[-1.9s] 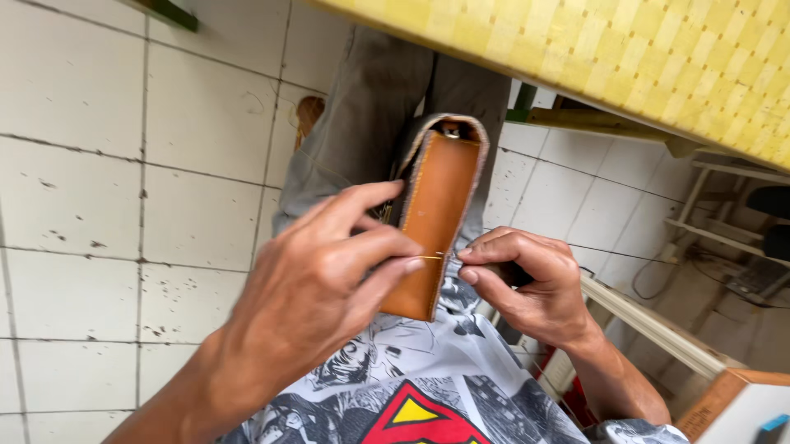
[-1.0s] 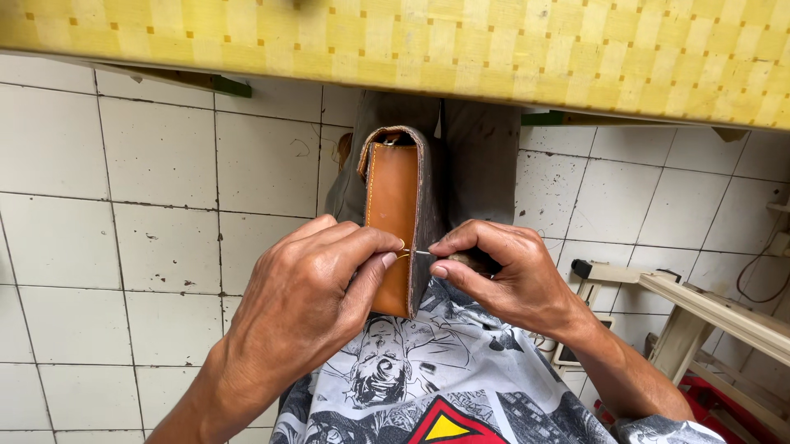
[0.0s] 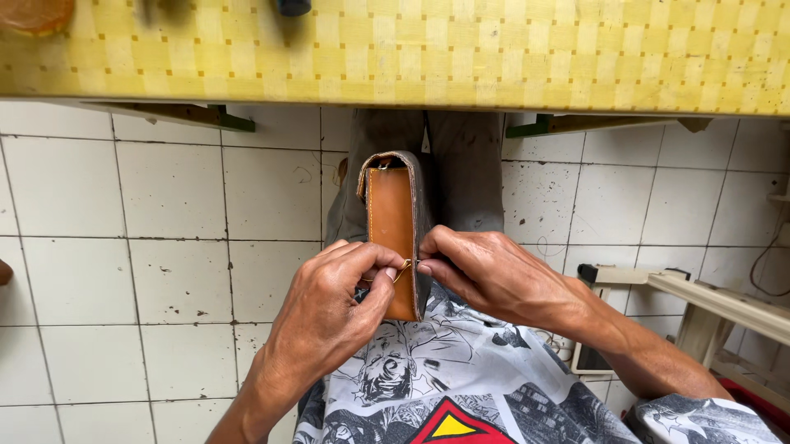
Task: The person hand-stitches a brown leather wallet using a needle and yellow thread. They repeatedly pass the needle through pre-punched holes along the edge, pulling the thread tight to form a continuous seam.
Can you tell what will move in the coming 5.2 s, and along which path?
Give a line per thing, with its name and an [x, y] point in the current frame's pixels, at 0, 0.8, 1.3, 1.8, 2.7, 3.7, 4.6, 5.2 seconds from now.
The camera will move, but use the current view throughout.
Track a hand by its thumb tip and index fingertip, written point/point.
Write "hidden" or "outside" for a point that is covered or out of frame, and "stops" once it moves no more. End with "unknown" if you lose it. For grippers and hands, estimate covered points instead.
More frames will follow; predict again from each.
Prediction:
brown leather wallet: [396, 228] [381, 212] [367, 209] [369, 210] [366, 204] [372, 207] [363, 206] [353, 235]
stitching awl needle: [420, 261] [396, 221] [373, 229] [390, 235] [363, 239] hidden [380, 233] [332, 203]
yellow thread: [401, 269] [372, 239] [342, 237] [346, 237] [340, 238] [341, 235] [315, 241] [315, 230]
left hand: [387, 272]/[401, 266] [341, 251]/[357, 245] [296, 241]/[310, 233] [300, 239]/[311, 233] [302, 237]/[313, 234] [297, 244]/[310, 247] [249, 242]/[260, 252] [315, 238]/[308, 226]
right hand: [423, 269]/[431, 262] [402, 225]/[389, 233] [377, 233]/[369, 236] [398, 238]/[396, 235] [365, 245]/[367, 245] [399, 243]/[404, 209] [370, 231]/[376, 232] [326, 206]/[342, 201]

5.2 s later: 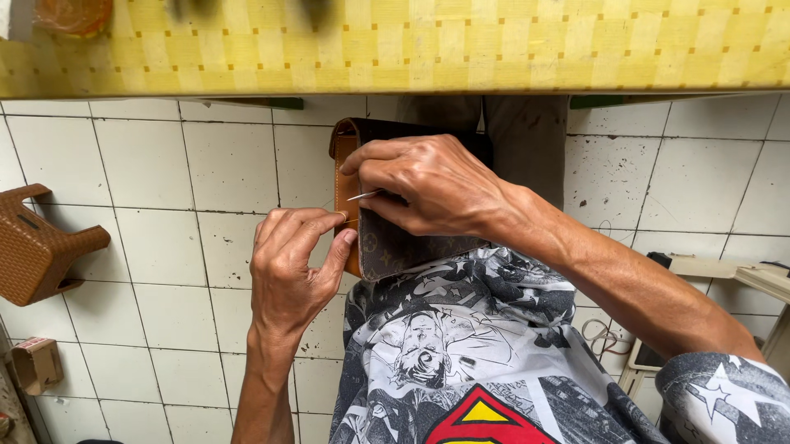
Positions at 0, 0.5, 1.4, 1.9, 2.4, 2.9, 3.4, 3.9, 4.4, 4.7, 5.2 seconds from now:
brown leather wallet: [389, 228] [394, 234] [399, 185] [410, 200] [404, 196] [405, 194] [404, 194] [418, 225] [503, 221] [505, 220] [507, 212]
stitching awl needle: [367, 195] [370, 203] [413, 242] [392, 237] [374, 232] [374, 232] [372, 234] [439, 265] [547, 270] stops
yellow thread: [351, 222] [351, 235] [356, 224] [525, 263] stops
left hand: [350, 229]/[344, 217] [355, 238]/[336, 248] [377, 253]/[366, 206] [364, 246]/[359, 209] [363, 251]/[358, 212] [364, 251]/[359, 212] [364, 252]/[360, 213] [422, 280]/[418, 241] [518, 281]/[510, 245] [517, 274]/[512, 244] [516, 270]/[511, 245]
right hand: [361, 198]/[377, 193] [362, 206]/[382, 205] [409, 230]/[417, 232] [516, 215]/[500, 188] [403, 253]/[379, 227] [402, 252]/[378, 227] [402, 252]/[377, 229] [477, 279]/[445, 260] [558, 279]/[546, 266] [558, 271]/[547, 263] [554, 269]/[546, 263]

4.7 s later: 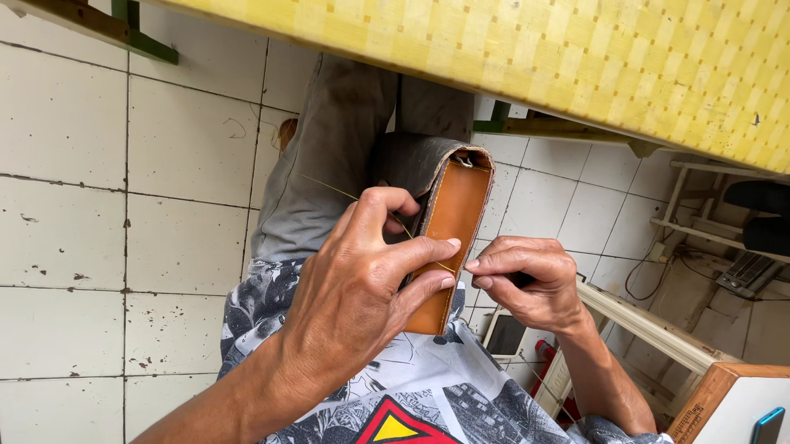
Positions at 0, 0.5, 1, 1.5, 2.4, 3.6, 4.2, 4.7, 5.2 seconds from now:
brown leather wallet: [444, 220] [446, 211] [437, 216] [405, 236] [334, 219] [431, 168] [416, 162] stops
stitching awl needle: [469, 270] [466, 267] [454, 270] [424, 278] [384, 270] [434, 208] [432, 209] [432, 214] [485, 185]
yellow thread: [444, 268] [444, 268] [444, 268] [444, 268] [395, 251] [382, 221] [377, 226] [385, 233] [425, 216]
left hand: [451, 276]/[450, 245] [451, 271]/[449, 246] [440, 274]/[441, 249] [405, 293]/[411, 264] [336, 271]/[330, 258] [407, 206]/[414, 192] [401, 227]/[406, 211] [402, 221]/[414, 215] [404, 217]/[410, 213]
right hand: [477, 274]/[468, 266] [475, 272]/[467, 266] [472, 265]/[457, 268] [432, 286]/[433, 280] [376, 280]/[394, 274] [441, 218]/[439, 213] [438, 217]/[442, 216] [436, 220]/[436, 211] [483, 187]/[465, 198]

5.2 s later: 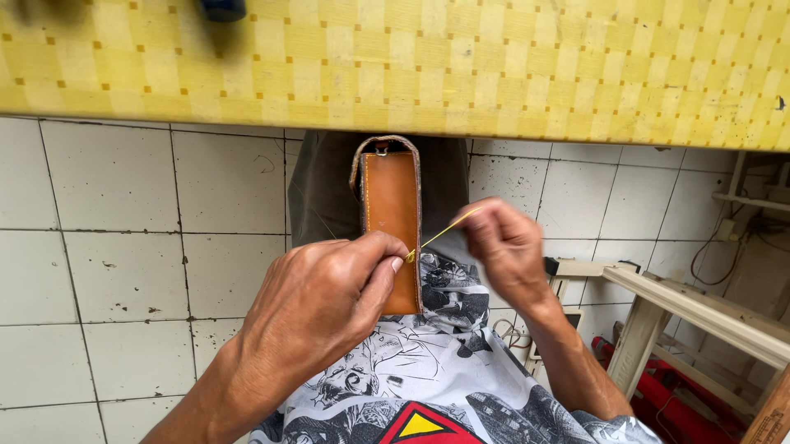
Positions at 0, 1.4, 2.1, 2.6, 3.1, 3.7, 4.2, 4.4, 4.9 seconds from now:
stitching awl needle: [475, 213] [429, 243] [452, 251] [441, 242] [469, 208] [504, 217] [466, 227] [451, 234] [456, 241]
yellow thread: [432, 239] [411, 249] [414, 250] [402, 251] [413, 248] [391, 264] [405, 262] [411, 256] [410, 254]
left hand: [390, 262]/[397, 255] [391, 253]/[393, 243] [390, 243]/[382, 249] [385, 246]/[378, 250] [373, 253]/[368, 251] [323, 269]/[328, 283] [365, 267]/[369, 278] [395, 272]/[384, 273] [400, 253]/[385, 239]
right hand: [472, 217]/[458, 227] [422, 249]/[421, 239] [459, 257]/[453, 257] [421, 258]/[422, 242] [472, 202]/[475, 206] [491, 214]/[493, 202] [443, 241]/[432, 216] [417, 258]/[418, 227] [438, 250]/[434, 241]

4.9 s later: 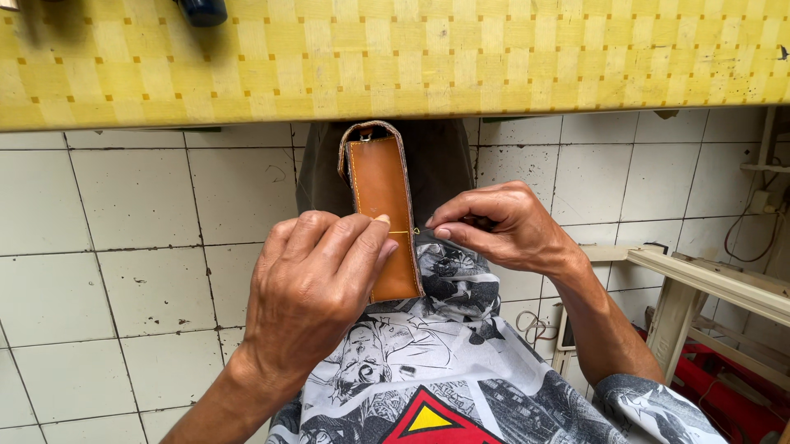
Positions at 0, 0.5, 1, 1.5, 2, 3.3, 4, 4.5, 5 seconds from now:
brown leather wallet: [381, 203] [379, 203] [381, 207] [355, 211] [331, 247] [322, 211] [345, 241] [431, 228] [421, 226]
stitching awl needle: [454, 223] [459, 222] [469, 201] [425, 184] [347, 193] [309, 250] [383, 276] [484, 275] [472, 274]
yellow thread: [401, 232] [379, 230] [385, 228] [329, 229] [394, 252] stops
left hand: [395, 235]/[380, 222] [384, 218]/[366, 252] [386, 238]/[361, 222] [319, 231]/[311, 208] [194, 250]/[174, 233] [297, 265]/[290, 231] [361, 294]/[357, 258] [446, 282]/[445, 258] [436, 285]/[435, 263]
right hand: [436, 233]/[432, 225] [433, 233]/[428, 230] [442, 209]/[435, 185] [387, 194]/[394, 124] [316, 215]/[303, 168] [336, 265]/[315, 246] [406, 287]/[388, 273] [484, 280]/[483, 274] [474, 280]/[473, 271]

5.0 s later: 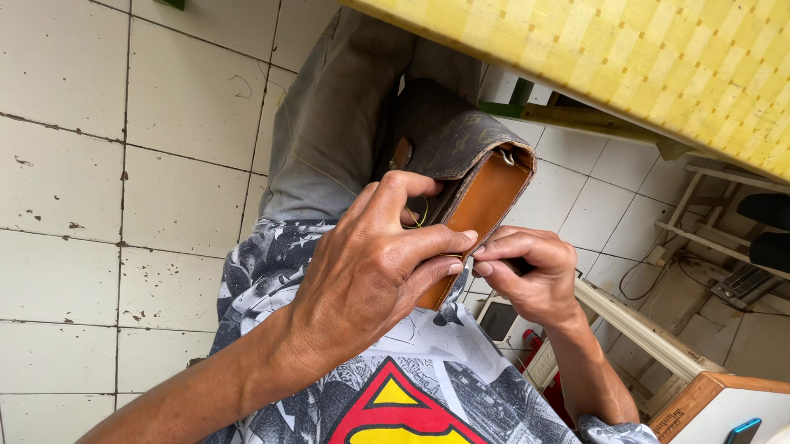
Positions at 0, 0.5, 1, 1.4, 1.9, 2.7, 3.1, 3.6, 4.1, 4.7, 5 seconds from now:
brown leather wallet: [467, 191] [463, 190] [450, 186] [460, 169] [461, 158] [450, 154] [458, 156] [459, 150] [457, 153] [427, 153] [432, 152]
stitching awl needle: [476, 258] [464, 256] [455, 242] [459, 204] [459, 199] [464, 200] [457, 198] [455, 198] [530, 179] [456, 206] [450, 204]
yellow thread: [421, 215] [421, 215] [421, 215] [421, 220] [445, 205] [437, 208] [443, 205] [438, 206] [475, 189] [396, 179] [399, 179]
left hand: [457, 261]/[465, 238] [452, 261]/[459, 237] [443, 251]/[447, 218] [377, 250]/[369, 245] [446, 202]/[454, 187] [424, 210]/[438, 198] [434, 199]/[451, 197] [442, 196]/[451, 198] [433, 193]/[450, 194] [369, 151]/[390, 152] [373, 150]/[389, 151]
right hand: [476, 265]/[479, 256] [475, 260]/[472, 258] [458, 250]/[466, 244] [462, 216]/[469, 210] [463, 210]/[466, 203] [465, 211]/[466, 198] [463, 208]/[467, 205] [461, 205]/[463, 197] [532, 185]/[507, 185] [471, 208]/[455, 204] [463, 208]/[456, 206]

